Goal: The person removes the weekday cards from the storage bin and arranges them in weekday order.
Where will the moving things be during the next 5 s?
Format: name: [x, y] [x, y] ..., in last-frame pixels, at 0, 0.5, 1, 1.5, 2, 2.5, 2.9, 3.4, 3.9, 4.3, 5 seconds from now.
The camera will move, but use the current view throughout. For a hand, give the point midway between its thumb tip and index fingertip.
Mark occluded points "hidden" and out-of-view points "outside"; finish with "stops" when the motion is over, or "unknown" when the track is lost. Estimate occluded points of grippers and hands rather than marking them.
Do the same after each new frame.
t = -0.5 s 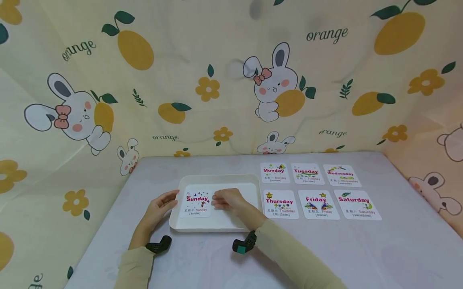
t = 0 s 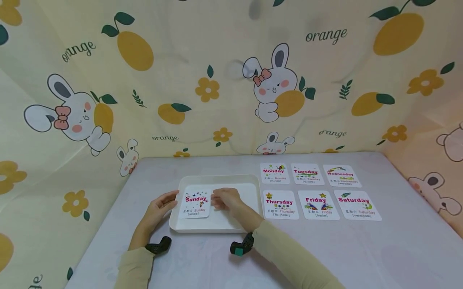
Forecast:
white Sunday flashcard: [195, 202] [193, 202] [193, 202] [196, 201] [203, 197] [216, 198] [227, 200] [238, 207] [253, 212] [266, 217] [282, 227]
right hand: [217, 193] [213, 193] [211, 196] [214, 196] [223, 193] [236, 194] [248, 196] [259, 201] [273, 206] [285, 212] [300, 222]

